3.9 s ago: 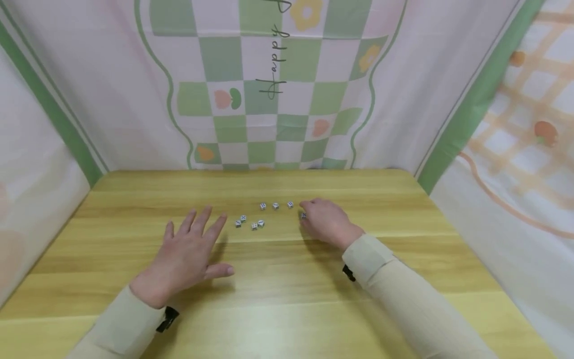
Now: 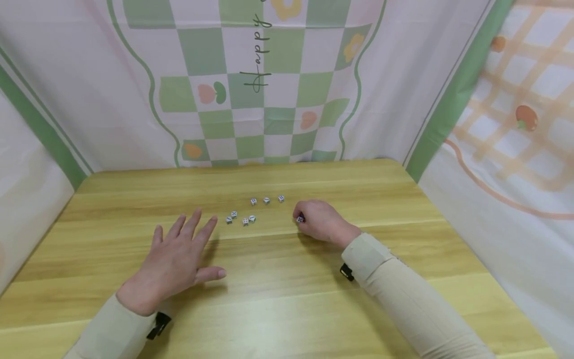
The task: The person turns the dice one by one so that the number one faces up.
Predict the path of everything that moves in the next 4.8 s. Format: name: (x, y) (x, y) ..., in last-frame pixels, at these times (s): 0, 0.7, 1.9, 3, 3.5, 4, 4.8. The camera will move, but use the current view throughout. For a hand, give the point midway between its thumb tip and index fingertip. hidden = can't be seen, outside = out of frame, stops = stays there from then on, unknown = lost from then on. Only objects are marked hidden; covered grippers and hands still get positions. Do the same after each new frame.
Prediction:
small white die: (300, 219) (301, 219) (299, 222) (302, 221) (311, 219) (318, 220) (319, 221)
right hand: (309, 220) (311, 222) (308, 222) (312, 222) (320, 220) (328, 221) (329, 222)

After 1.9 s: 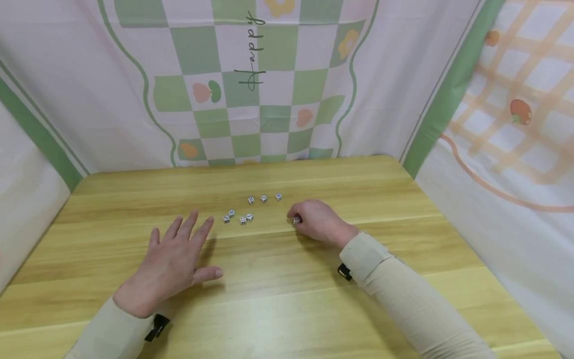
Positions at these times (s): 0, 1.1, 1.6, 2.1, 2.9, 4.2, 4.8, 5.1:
small white die: (296, 219) (299, 218) (308, 217) (315, 217) stops
left hand: (229, 243) (228, 244) (229, 244) (230, 244) (230, 245) (227, 228) (233, 223) (233, 223)
right hand: (305, 220) (309, 220) (318, 218) (325, 218) stops

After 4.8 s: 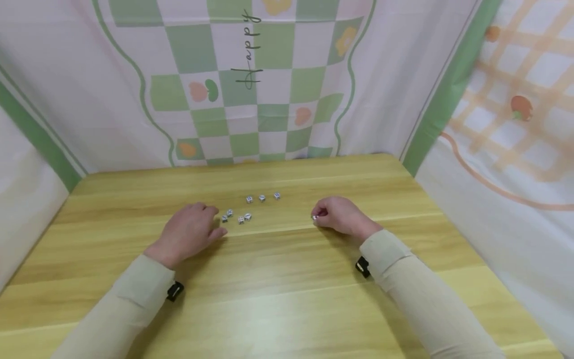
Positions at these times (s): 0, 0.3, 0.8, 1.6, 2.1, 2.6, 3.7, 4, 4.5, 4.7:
small white die: (224, 218) (224, 218) (224, 218) (224, 217) (224, 218) (222, 221) (227, 226) stops
left hand: (231, 222) (232, 222) (233, 221) (237, 221) (236, 221) (235, 223) (244, 228) stops

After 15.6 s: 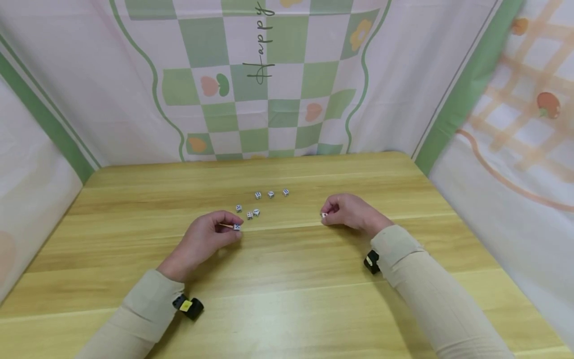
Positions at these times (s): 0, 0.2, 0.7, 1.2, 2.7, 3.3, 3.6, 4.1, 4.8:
small white die: (237, 227) (238, 227) (237, 227) (236, 227) (211, 223) stops
left hand: (253, 230) (253, 230) (254, 230) (252, 230) (225, 226) stops

